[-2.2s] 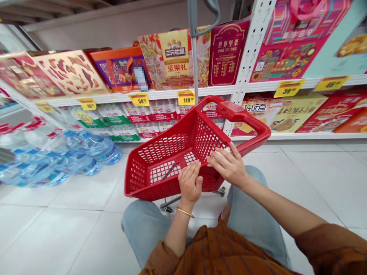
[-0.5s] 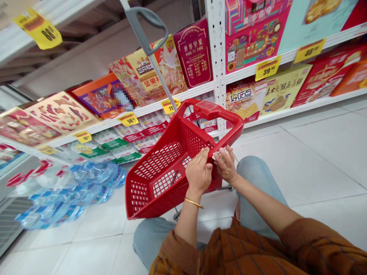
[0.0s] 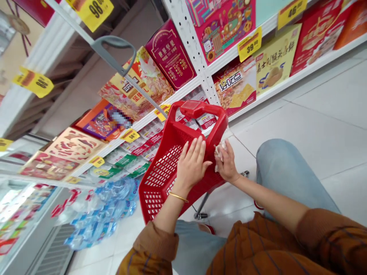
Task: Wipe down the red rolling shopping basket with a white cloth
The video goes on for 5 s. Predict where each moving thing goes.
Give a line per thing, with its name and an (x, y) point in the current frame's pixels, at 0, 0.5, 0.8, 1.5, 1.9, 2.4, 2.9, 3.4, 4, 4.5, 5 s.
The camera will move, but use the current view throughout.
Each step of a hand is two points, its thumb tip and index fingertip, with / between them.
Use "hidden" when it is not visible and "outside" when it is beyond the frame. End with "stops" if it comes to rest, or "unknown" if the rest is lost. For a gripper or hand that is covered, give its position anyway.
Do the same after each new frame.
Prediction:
red rolling shopping basket: (179, 160) (184, 158) (182, 158) (182, 158) (183, 157) (182, 156) (179, 154) (175, 150) (170, 150) stops
white cloth: (218, 153) (212, 156) (207, 162) (205, 165) (209, 167) (209, 164) (205, 156) (203, 156) (198, 157) (202, 161) (200, 158)
left hand: (212, 162)/(206, 141) (210, 157)/(216, 146) (202, 159)/(211, 149) (199, 159)/(208, 154) (200, 163)/(210, 157) (200, 168)/(208, 159) (200, 167)/(205, 155) (197, 164)/(200, 152) (196, 161)/(199, 151) stops
right hand: (217, 158)/(220, 148) (209, 161)/(213, 149) (207, 169)/(209, 159) (205, 169)/(206, 162) (209, 172)/(209, 164) (209, 170)/(210, 161) (203, 162)/(207, 153) (201, 161)/(204, 152) (196, 159)/(197, 151) (200, 166)/(202, 158) (197, 163)/(200, 154)

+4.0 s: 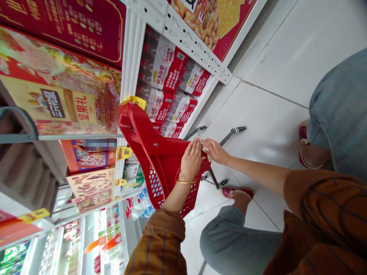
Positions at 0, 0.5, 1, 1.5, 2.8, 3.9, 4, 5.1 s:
red rolling shopping basket: (165, 162) (165, 161) (164, 161) (163, 161) (166, 174) (156, 176) (156, 177) (159, 211)
white cloth: (204, 147) (213, 146) (208, 146) (196, 143) (161, 141) (126, 132) (126, 133) (154, 183)
left hand: (204, 156)/(202, 141) (206, 157)/(201, 141) (204, 157)/(201, 141) (196, 155)/(192, 139) (170, 158)/(159, 143) (166, 156)/(144, 146) (166, 156)/(145, 146) (203, 203)/(173, 178)
right hand: (204, 151)/(200, 140) (214, 152)/(211, 142) (208, 152)/(207, 141) (199, 151)/(196, 140) (165, 149)/(155, 139) (135, 143)/(128, 143) (133, 144)/(131, 142) (162, 188)/(147, 189)

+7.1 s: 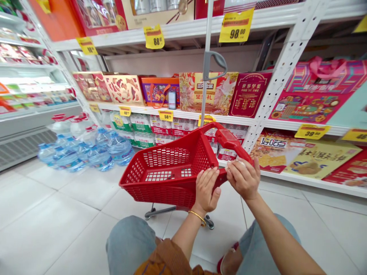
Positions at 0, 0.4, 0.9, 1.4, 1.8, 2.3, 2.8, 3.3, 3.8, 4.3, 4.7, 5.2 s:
red rolling shopping basket: (179, 168) (178, 167) (178, 165) (173, 170) (175, 168) (177, 168) (175, 169) (176, 170) (175, 169) (176, 167) (179, 167) (186, 166)
white cloth: (231, 165) (235, 165) (229, 169) (225, 177) (228, 171) (228, 172) (232, 169) (234, 171) (232, 170) (233, 171) (230, 176) (228, 187)
left hand: (219, 189)/(219, 171) (218, 189)/(217, 172) (204, 190)/(205, 174) (210, 192)/(211, 170) (209, 188)/(214, 171) (210, 185)/(215, 169) (216, 182)/(219, 170) (218, 180)/(221, 171) (218, 180)/(222, 172) (213, 181)/(218, 173) (209, 184)/(215, 178) (203, 185)/(210, 181)
right hand: (227, 169)/(228, 164) (236, 166)/(233, 163) (223, 173)/(221, 168) (212, 184)/(211, 178) (222, 175)/(221, 169) (217, 179)/(216, 173) (223, 174)/(222, 170) (228, 176)/(226, 170) (234, 168)/(230, 166) (236, 166)/(230, 166) (235, 171)/(228, 171) (231, 182)/(225, 181)

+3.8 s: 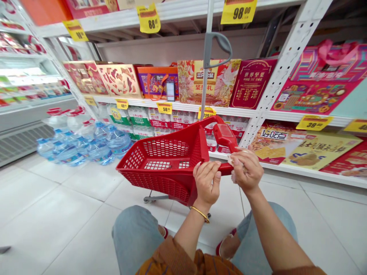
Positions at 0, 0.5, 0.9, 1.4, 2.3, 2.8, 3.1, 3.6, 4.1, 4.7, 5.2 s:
red rolling shopping basket: (175, 162) (176, 160) (179, 159) (187, 158) (206, 152) (211, 152) (210, 151) (206, 151) (201, 152) (196, 152) (194, 152)
white cloth: (233, 162) (234, 163) (231, 167) (229, 179) (217, 173) (223, 174) (230, 172) (219, 175) (225, 172) (210, 175) (222, 170)
left hand: (219, 172)/(222, 164) (214, 173)/(219, 165) (209, 176)/(216, 169) (204, 177)/(210, 173) (204, 175)/(212, 169) (213, 179)/(215, 171) (208, 175)/(215, 172) (206, 175)/(214, 174) (206, 175)/(212, 174) (203, 175)/(210, 175) (197, 173)/(204, 173)
right hand: (235, 160)/(231, 158) (238, 157)/(231, 157) (236, 162)/(229, 163) (232, 174)/(226, 172) (212, 185)/(211, 178) (220, 184)/(217, 180) (232, 179)/(230, 172) (216, 183)/(213, 180) (229, 176)/(225, 173) (210, 181)/(208, 177) (221, 172)/(217, 167)

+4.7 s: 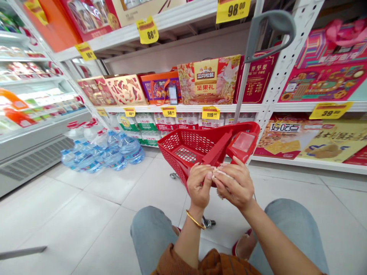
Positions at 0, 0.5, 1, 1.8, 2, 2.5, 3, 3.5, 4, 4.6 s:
red rolling shopping basket: (201, 151) (199, 152) (198, 151) (196, 153) (196, 154) (191, 155) (190, 152) (190, 152) (190, 153) (186, 154)
white cloth: (217, 173) (228, 167) (214, 171) (209, 167) (202, 169) (202, 161) (203, 159) (208, 157) (195, 162) (202, 159)
left hand: (210, 173)/(217, 173) (204, 172)/(211, 172) (198, 173)/(205, 173) (179, 173)/(190, 174) (183, 173)/(187, 167) (205, 175)/(206, 167) (201, 174)/(202, 169) (194, 176)/(195, 171) (189, 179)/(192, 175) (183, 182)/(186, 177)
right hand: (217, 179)/(214, 175) (227, 169)/(223, 164) (217, 174)/(212, 171) (211, 167)/(206, 165) (205, 171)/(200, 168) (205, 171)/(199, 163) (208, 165)/(202, 162) (211, 159)/(207, 158) (197, 168)/(193, 160) (204, 167)/(198, 164)

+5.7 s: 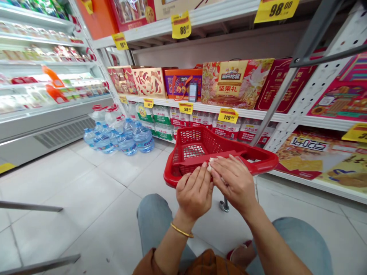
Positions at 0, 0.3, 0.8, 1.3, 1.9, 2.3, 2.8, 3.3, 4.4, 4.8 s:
white cloth: (212, 164) (219, 166) (235, 164) (219, 166) (235, 165) (216, 169) (233, 165) (212, 170) (233, 166) (226, 162)
left hand: (212, 182)/(213, 167) (214, 182)/(215, 168) (214, 182)/(215, 169) (214, 183)/(215, 170) (215, 184)/(215, 170) (211, 185)/(214, 172) (210, 182)/(213, 168) (208, 183)/(211, 172) (199, 176)/(203, 166) (217, 169)/(219, 155)
right hand: (214, 172)/(209, 166) (221, 172)/(217, 166) (236, 167)/(233, 161) (219, 173)/(217, 169) (235, 169)/(234, 165) (216, 178)/(214, 172) (232, 170)/(232, 168) (213, 178)/(210, 173) (234, 174)/(232, 167) (224, 172)/(223, 164)

